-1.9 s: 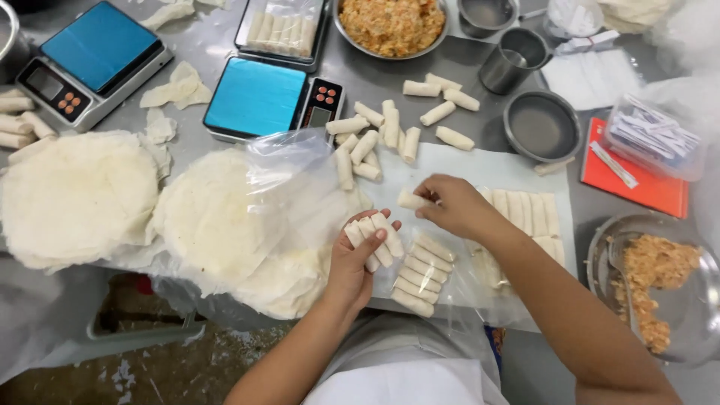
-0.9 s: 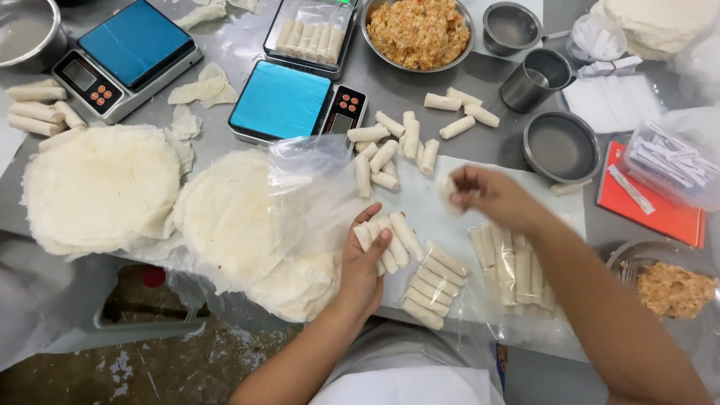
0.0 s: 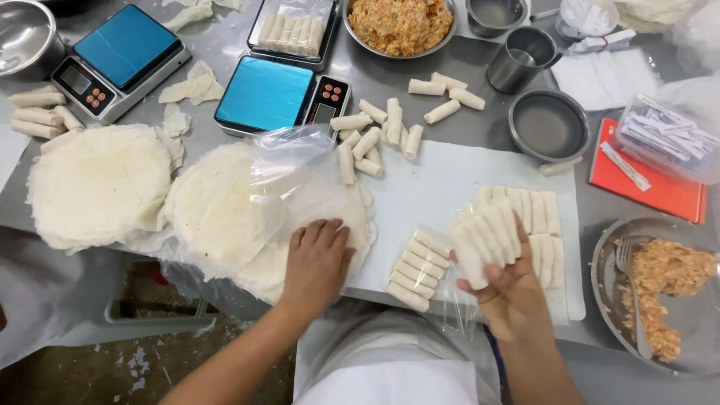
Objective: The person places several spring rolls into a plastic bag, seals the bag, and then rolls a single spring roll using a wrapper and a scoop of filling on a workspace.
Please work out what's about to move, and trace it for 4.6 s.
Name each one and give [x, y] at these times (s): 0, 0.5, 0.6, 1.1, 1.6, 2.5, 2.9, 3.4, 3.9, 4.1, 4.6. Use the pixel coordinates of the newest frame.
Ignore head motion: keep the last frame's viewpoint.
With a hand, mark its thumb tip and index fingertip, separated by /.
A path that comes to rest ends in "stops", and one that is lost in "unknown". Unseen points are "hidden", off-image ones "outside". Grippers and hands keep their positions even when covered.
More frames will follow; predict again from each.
bunch of spring rolls: [486, 240] [435, 258] [415, 260] [400, 256] [427, 279] [433, 323] [467, 277] [478, 255] [452, 242] [473, 229] [424, 285]
clear plastic bag: [302, 186] [302, 187] [301, 189] [327, 231] [380, 224] [406, 222] [424, 209] [417, 205] [422, 221] [464, 211] [473, 299]
left hand: [351, 250]/[347, 232] [338, 240]/[343, 220] [319, 254]/[335, 241] [371, 238]/[389, 236] [362, 250]/[398, 221] [376, 234]/[402, 224] [417, 270]/[450, 241] [450, 283]/[483, 255] [453, 292]/[496, 269] [476, 323]/[520, 329] [399, 264]/[430, 259]
right hand: [485, 268]/[512, 213] [439, 277]/[454, 227] [420, 281]/[432, 231] [397, 276]/[410, 228] [443, 306]/[436, 241] [455, 354]/[434, 280] [476, 305]/[487, 245] [462, 286]/[492, 234] [455, 272]/[461, 224] [499, 285]/[525, 236] [445, 312]/[441, 248]

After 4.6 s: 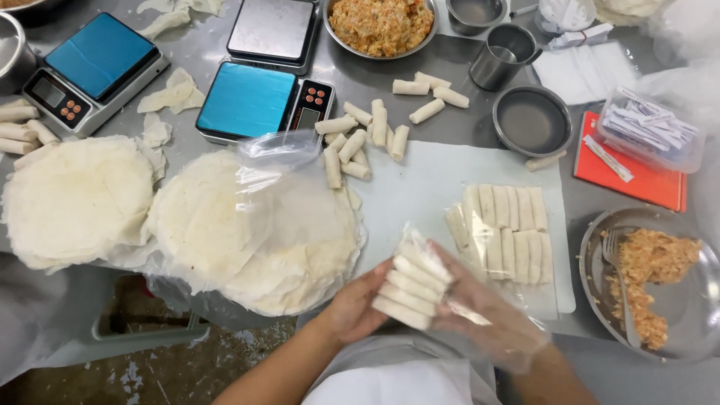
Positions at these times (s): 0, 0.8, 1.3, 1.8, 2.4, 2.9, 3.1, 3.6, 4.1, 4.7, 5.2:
bunch of spring rolls: [412, 286] [291, 248] [407, 272] [409, 297] [408, 291] [416, 283] [415, 285] [385, 246] stops
clear plastic bag: [461, 298] [322, 236] [443, 276] [441, 295] [447, 292] [444, 288] [437, 288] [418, 269] stops
spring roll: [544, 161] [542, 178] [473, 256] [450, 277] [437, 267] [423, 248] [429, 249] hidden hidden hidden hidden
left hand: [386, 267]/[417, 259] [255, 232]/[281, 201] [381, 245]/[411, 233] [378, 253]/[420, 243] [382, 246]/[426, 240] [393, 243]/[437, 243] [408, 247]/[421, 235] [435, 132]/[433, 92] [440, 110]/[434, 97] [402, 179]/[371, 165] [446, 112]/[447, 109]
right hand: [433, 313]/[428, 248] [538, 190]/[550, 177] [493, 265]/[479, 243] [452, 320]/[445, 252] [462, 284]/[460, 271] [453, 284]/[448, 253] [487, 307]/[480, 260] [592, 275]/[591, 257] [591, 287]/[567, 265] [566, 276]/[544, 251] [571, 245]/[533, 236]

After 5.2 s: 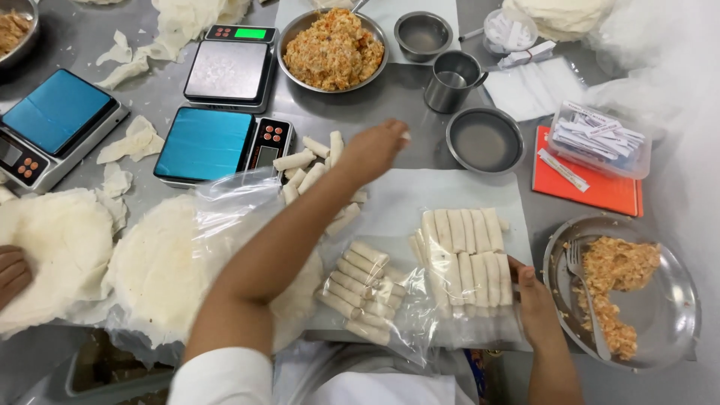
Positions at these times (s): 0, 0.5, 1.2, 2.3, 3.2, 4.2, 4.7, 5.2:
bunch of spring rolls: [353, 279] [353, 279] [353, 279] [353, 279] [353, 279] [353, 279] [349, 281] [367, 298]
clear plastic bag: [380, 298] [380, 298] [380, 298] [380, 298] [380, 298] [380, 298] [371, 298] [388, 320]
stack of bagged spring rolls: [464, 262] [456, 266] [422, 155] [396, 128] stops
bunch of spring rolls: hidden hidden hidden [443, 223] [309, 252] [322, 246] [291, 254] [282, 257]
left hand: [404, 139]/[406, 136] [450, 267]/[416, 270] [416, 138]/[373, 135] [336, 202]/[332, 177] [311, 241]/[310, 223] [326, 239]/[315, 224] [293, 242]/[289, 223] [283, 246]/[280, 226]
right hand: [530, 266]/[500, 255] [477, 238]/[471, 243] [431, 130]/[420, 138] [453, 218]/[436, 205] [348, 205]/[341, 190] [340, 246]/[345, 223] [352, 278]/[371, 249] [379, 307]/[384, 267]

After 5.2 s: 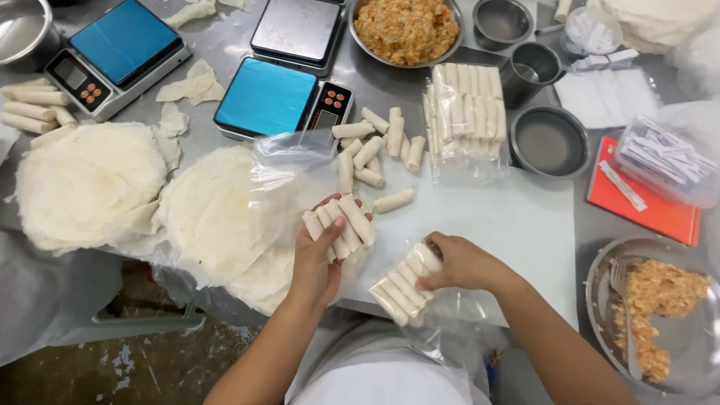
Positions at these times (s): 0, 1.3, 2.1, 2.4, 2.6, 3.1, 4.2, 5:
bunch of spring rolls: [407, 281] [550, 219] stops
clear plastic bag: [433, 306] [541, 245] stops
partly filled bag of spring rolls: [419, 298] [544, 228] hidden hidden hidden hidden hidden hidden
bunch of spring rolls: [338, 226] [370, 240] [494, 233] [524, 220] [532, 234] [528, 273] [457, 290] [511, 282]
clear plastic bag: hidden [297, 193] [298, 198] [315, 194] [379, 218] [423, 228] [450, 263] [519, 250]
left hand: [342, 216]/[338, 196] [372, 238]/[364, 214] [307, 257]/[310, 234] [347, 227]/[354, 220] [418, 245]/[422, 246] [439, 276]/[448, 269] [454, 334]/[501, 308] [491, 355]/[538, 342]
right hand: [418, 292]/[425, 254] [398, 236]/[401, 220] [497, 257]/[517, 216] [521, 242]/[544, 207] [530, 255]/[551, 223] [521, 297]/[556, 256] [461, 326]/[481, 282] [512, 315]/[552, 287]

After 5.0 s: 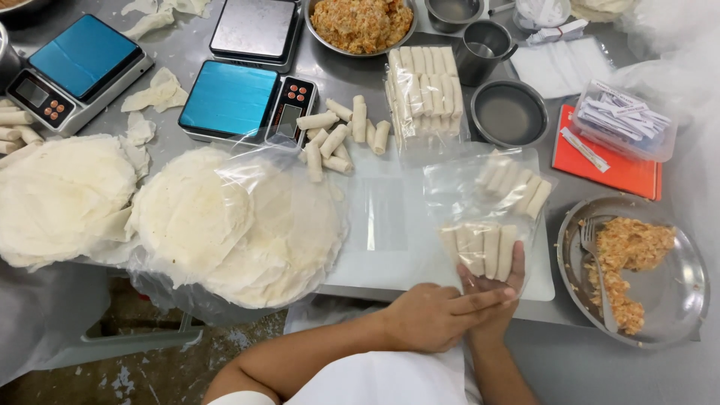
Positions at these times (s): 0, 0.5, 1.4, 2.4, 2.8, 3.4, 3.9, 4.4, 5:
bunch of spring rolls: [481, 249] [493, 235] [480, 229] [231, 243] [197, 237] [280, 238] [372, 261] [406, 227] [398, 226]
clear plastic bag: [481, 214] [500, 214] [490, 258] [263, 234] [241, 218] [311, 229] [411, 259] [428, 245] [420, 244]
spring roll: hidden hidden hidden hidden [336, 143] [383, 213] [421, 227] [421, 208] [416, 210]
left hand: [467, 320]/[508, 301] [484, 301]/[527, 302] [475, 344]/[535, 347] [213, 235]/[231, 203] [162, 238]/[182, 200] [249, 224]/[283, 195] [351, 230]/[383, 217] [393, 229]/[388, 199] [378, 233]/[385, 203]
right hand: [485, 280]/[520, 248] [476, 251]/[492, 253] [471, 248]/[529, 213] [370, 163]/[355, 139] [346, 158]/[341, 146] [389, 225]/[385, 200] [444, 243]/[444, 227] [441, 260]/[438, 232] [428, 288]/[427, 246]

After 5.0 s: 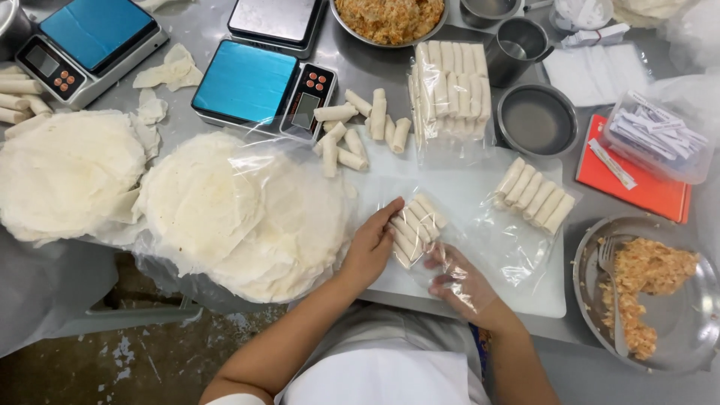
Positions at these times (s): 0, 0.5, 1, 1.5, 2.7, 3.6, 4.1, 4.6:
bunch of spring rolls: [414, 230] [395, 240] stops
clear plastic bag: [433, 247] [412, 258] stops
bunch of spring rolls: hidden [328, 138] [334, 138] [368, 164] [360, 187] [340, 189] [333, 188] [337, 201]
spring roll: hidden hidden hidden [390, 132] [390, 132] [390, 132] [376, 168] [353, 193]
left hand: [389, 231]/[397, 201] [335, 153]/[322, 140] [342, 138]/[337, 114] [362, 156]/[377, 143] [357, 182]/[358, 160] [340, 179]/[337, 163] [346, 179]/[330, 162] [346, 190]/[327, 168]
right hand: [435, 291]/[437, 248] [413, 203]/[414, 180] [373, 134]/[381, 106] [371, 177]/[381, 160] [369, 197]/[371, 174] [365, 166]/[368, 156] [387, 170]/[382, 150] [364, 212]/[356, 177]

